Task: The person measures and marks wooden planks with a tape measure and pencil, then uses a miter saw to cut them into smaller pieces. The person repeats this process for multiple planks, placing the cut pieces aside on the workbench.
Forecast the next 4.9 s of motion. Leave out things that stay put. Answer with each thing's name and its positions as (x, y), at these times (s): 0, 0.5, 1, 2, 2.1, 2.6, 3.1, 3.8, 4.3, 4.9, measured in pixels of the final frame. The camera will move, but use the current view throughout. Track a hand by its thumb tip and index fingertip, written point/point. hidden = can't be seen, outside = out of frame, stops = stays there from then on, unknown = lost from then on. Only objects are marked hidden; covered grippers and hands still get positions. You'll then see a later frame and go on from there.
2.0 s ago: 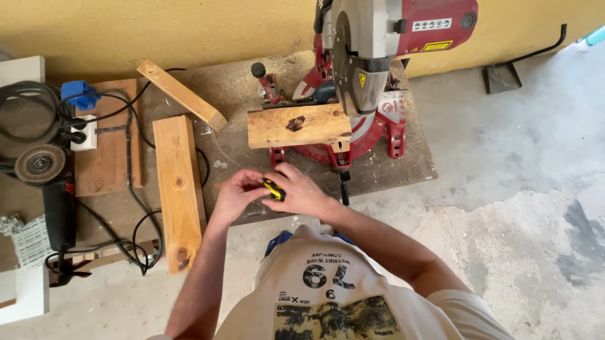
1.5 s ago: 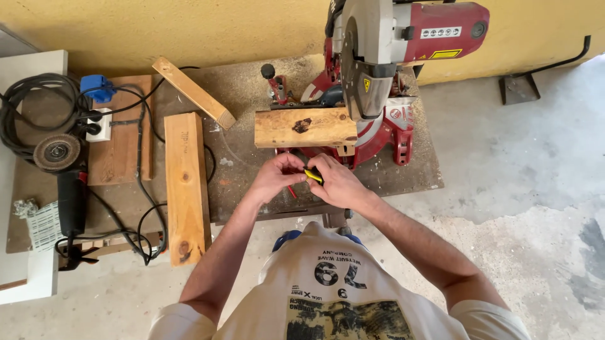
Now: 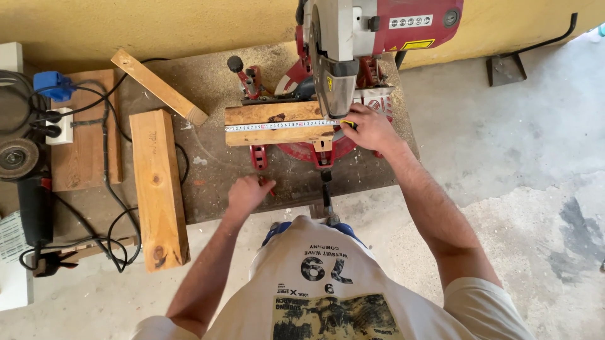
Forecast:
yellow and black tape measure: (349, 124) (346, 125) (347, 125) (346, 127) (346, 127) (348, 125) (343, 126) (248, 187) (254, 186) (254, 186)
red pencil: (270, 189) (300, 153) (316, 124) (319, 124) (319, 123) (320, 123) (289, 132) (208, 179) (205, 178) hidden
left hand: (274, 186)/(260, 191) (293, 160)/(297, 157) (323, 132)/(321, 128) (326, 131)/(324, 126) (327, 131)/(325, 127) (328, 130)/(326, 126) (299, 132)/(299, 127) (222, 184)/(205, 178) (295, 152)/(285, 102) (292, 139)/(281, 97)
right hand: (340, 126)/(340, 122) (341, 127)/(339, 122) (343, 126)/(336, 119) (343, 127)/(336, 119) (343, 127)/(337, 119) (343, 127)/(338, 119) (337, 127)/(340, 124) (242, 201)/(242, 173) unknown

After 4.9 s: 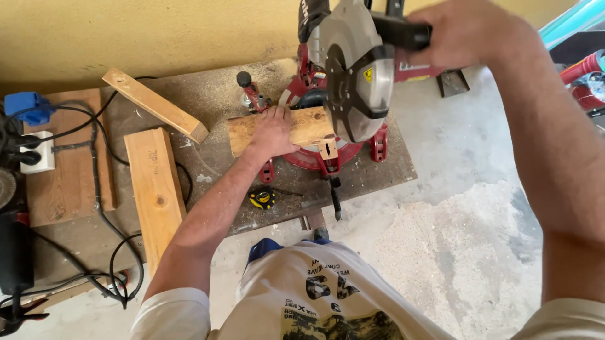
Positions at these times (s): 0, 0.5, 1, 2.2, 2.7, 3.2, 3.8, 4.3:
red and silver miter saw: (357, 71) (356, 94) (358, 96) stops
left hand: (301, 150)/(287, 110) (300, 151)/(291, 113) (296, 153)/(291, 113) (296, 154)/(290, 113) (295, 153)/(290, 112) (293, 153)/(288, 116) (288, 149)/(288, 115) (291, 153)/(290, 115)
right hand: (396, 68)/(411, 49) (405, 115)/(413, 101) (405, 122)/(416, 110) (402, 125)/(415, 112) (401, 127)/(413, 113) (401, 129)/(412, 114) (404, 113)/(412, 100) (401, 125)/(416, 116)

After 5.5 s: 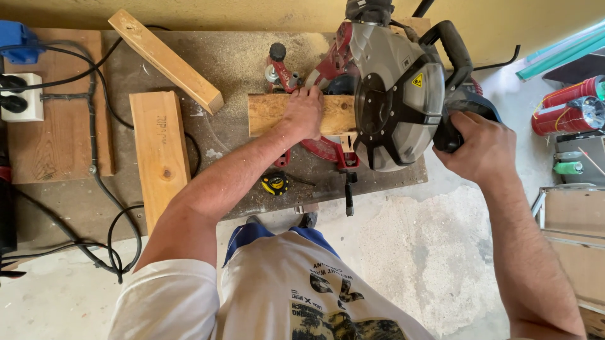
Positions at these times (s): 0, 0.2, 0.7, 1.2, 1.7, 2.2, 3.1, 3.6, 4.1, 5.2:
short plank with a dark knot: (302, 114) (302, 115) (301, 115) (301, 114) (301, 115) (302, 114) (300, 113) (297, 114) (290, 114) (288, 120)
red and silver miter saw: (395, 97) (394, 99) (393, 99) (391, 101) (389, 103) (390, 103) (412, 78) (409, 71) stops
left hand: (316, 142)/(319, 101) (315, 142)/(319, 102) (316, 141)/(319, 99) (315, 141)/(320, 98) (316, 141)/(320, 99) (314, 141)/(319, 101) (316, 140)/(319, 95) (318, 142)/(319, 92) (316, 147)/(316, 94) (239, 135)/(227, 126)
right hand: (439, 140)/(454, 131) (435, 142)/(450, 127) (431, 146)/(444, 123) (424, 151)/(440, 135) (417, 155)/(438, 147) (423, 161)/(434, 152) (476, 83)/(503, 58) (410, 122)/(419, 114) (365, 147)/(373, 130) (364, 148)/(363, 132)

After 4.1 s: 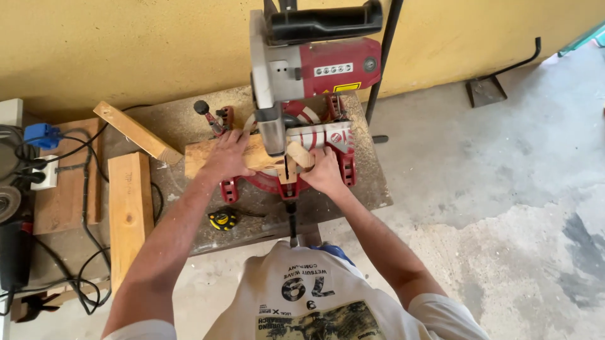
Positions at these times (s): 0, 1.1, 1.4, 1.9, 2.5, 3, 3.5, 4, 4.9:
short plank with a dark knot: (233, 156) (232, 161) (240, 162) (214, 171) stops
short pale wooden plank: (138, 132) (138, 132) (138, 132) (135, 131) (192, 169) (228, 161) (230, 161) (225, 159) (219, 159)
left hand: (254, 181)/(248, 135) (183, 180)/(176, 175) (203, 176)/(200, 168) (155, 139)/(160, 135) (234, 187)/(242, 180) (257, 176)/(248, 160) (196, 164)/(201, 176) (195, 168)/(200, 176) (193, 163)/(193, 163)
right hand: (304, 176)/(312, 158) (290, 176)/(292, 161) (285, 173)/(290, 156) (284, 205)/(284, 198) (237, 177)/(254, 167) (276, 159)/(288, 153) (283, 158)/(290, 160) (282, 160)/(288, 159) (278, 160)/(285, 161)

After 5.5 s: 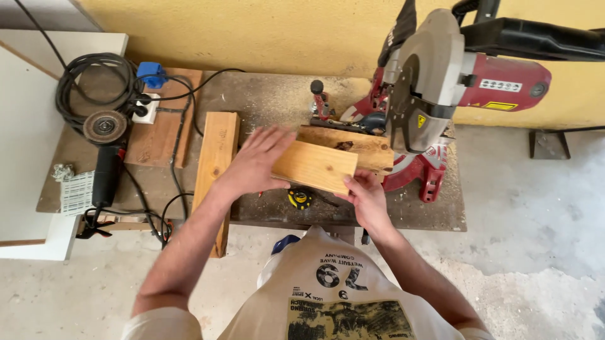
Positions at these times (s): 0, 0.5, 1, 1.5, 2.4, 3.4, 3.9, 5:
short plank with a dark knot: (347, 147) (347, 147) (347, 147) (343, 142) (229, 82) (238, 80) stops
short pale wooden plank: (307, 164) (245, 69) (242, 84) (240, 100) stops
long wooden plank: (215, 179) (215, 179) (215, 179) (215, 179) (215, 179) (215, 179) (210, 182) (289, 208)
left hand: (289, 185)/(292, 134) (249, 92)/(250, 60) (245, 103)/(248, 75) (335, 175)/(346, 139) (239, 109)/(240, 69) (228, 177)/(195, 165) (233, 183)/(195, 175) (295, 252)/(262, 210)
right hand: (346, 176)/(353, 173) (314, 196)/(316, 182) (351, 226)/(350, 220) (366, 195)/(364, 202) (364, 198)/(364, 201) (373, 194)/(370, 196) (376, 227)/(375, 221) (375, 255)/(375, 260)

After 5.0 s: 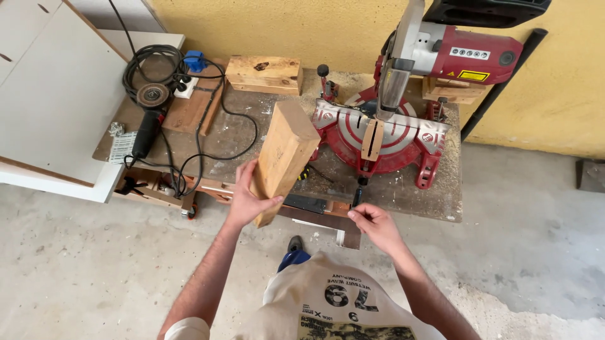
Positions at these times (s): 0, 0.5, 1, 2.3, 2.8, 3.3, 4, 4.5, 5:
red and silver miter saw: (401, 71) (401, 71) (401, 71) (401, 71) (401, 71) (401, 71) (401, 71) (401, 71) (389, 63)
long wooden plank: (282, 162) (253, 141) (290, 161) (256, 140) (294, 153) (298, 118) (299, 110) stops
left hand: (281, 202)/(259, 162) (258, 152)/(256, 146) (253, 142)/(281, 161) (260, 182)/(260, 147) (279, 183)/(281, 138) (296, 138)/(311, 107) (300, 124)/(313, 108) (334, 137)/(349, 112) (334, 138)/(351, 111)
right hand: (352, 214)/(352, 218) (346, 209)/(339, 204) (342, 188)/(344, 176) (364, 186)/(360, 180) (354, 181)/(363, 159) (359, 170)/(360, 161) (363, 138)/(364, 130) (424, 94)/(426, 94) (417, 37)/(431, 23)

